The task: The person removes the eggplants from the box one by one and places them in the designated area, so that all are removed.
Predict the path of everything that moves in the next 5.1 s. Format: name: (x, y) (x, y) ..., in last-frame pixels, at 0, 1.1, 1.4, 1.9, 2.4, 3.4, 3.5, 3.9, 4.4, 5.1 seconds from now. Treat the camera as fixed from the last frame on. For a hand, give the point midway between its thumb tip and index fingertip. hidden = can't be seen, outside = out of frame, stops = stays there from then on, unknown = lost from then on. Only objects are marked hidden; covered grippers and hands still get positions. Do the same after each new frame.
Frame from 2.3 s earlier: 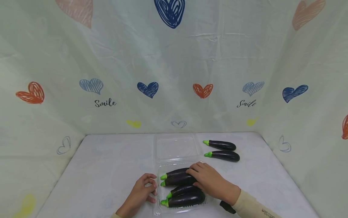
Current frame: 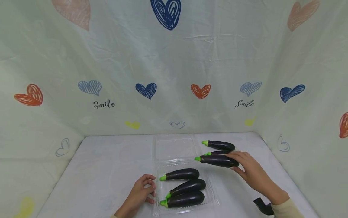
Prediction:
dark purple eggplant with green stem: (218, 160) (228, 162) (225, 165) (224, 165) (223, 164) (220, 163) stops
right hand: (229, 164) (238, 166) (236, 168) (234, 169) (234, 168) (218, 172) (215, 173) (204, 180) (195, 189) (190, 198)

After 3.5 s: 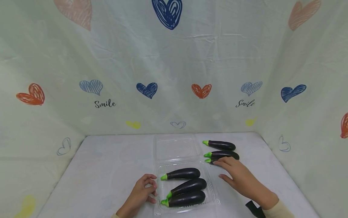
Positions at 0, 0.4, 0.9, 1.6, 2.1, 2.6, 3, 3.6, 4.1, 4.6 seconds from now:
dark purple eggplant with green stem: (185, 199) (185, 199) (185, 199) (184, 199) (184, 199) (184, 199) (184, 199) (184, 199) (184, 196) (188, 188)
right hand: (216, 172) (205, 179) (196, 188) (191, 197) (191, 198) (192, 198) (193, 201) (192, 202) (193, 196) (199, 188)

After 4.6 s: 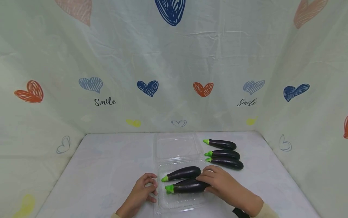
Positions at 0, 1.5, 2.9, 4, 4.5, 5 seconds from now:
dark purple eggplant with green stem: (189, 187) (221, 172) (229, 172) (227, 171) stops
right hand: (200, 188) (232, 175) (240, 177) (236, 174) (236, 172) (227, 173)

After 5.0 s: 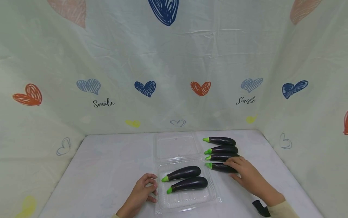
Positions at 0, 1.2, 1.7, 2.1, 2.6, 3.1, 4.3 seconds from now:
dark purple eggplant with green stem: (189, 184) (189, 184) (187, 184) (187, 184) (187, 188) (187, 188) (205, 176)
right hand: (227, 172) (196, 184) (194, 187) (195, 188) (195, 190) (195, 189) (213, 178)

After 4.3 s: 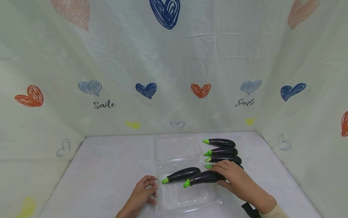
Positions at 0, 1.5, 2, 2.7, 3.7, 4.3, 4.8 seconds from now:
dark purple eggplant with green stem: (205, 177) (227, 175) (231, 174) (232, 174) (234, 177) stops
right hand: (213, 179) (234, 178) (237, 178) (238, 179) stops

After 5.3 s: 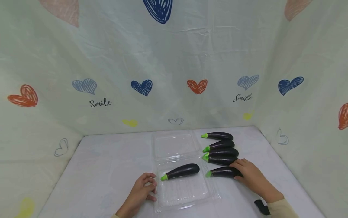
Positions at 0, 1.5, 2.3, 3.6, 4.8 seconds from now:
dark purple eggplant with green stem: (181, 171) (181, 171) (181, 172) (181, 178) (185, 177)
right hand: (233, 175) (208, 169) (192, 176) (191, 184) (196, 179)

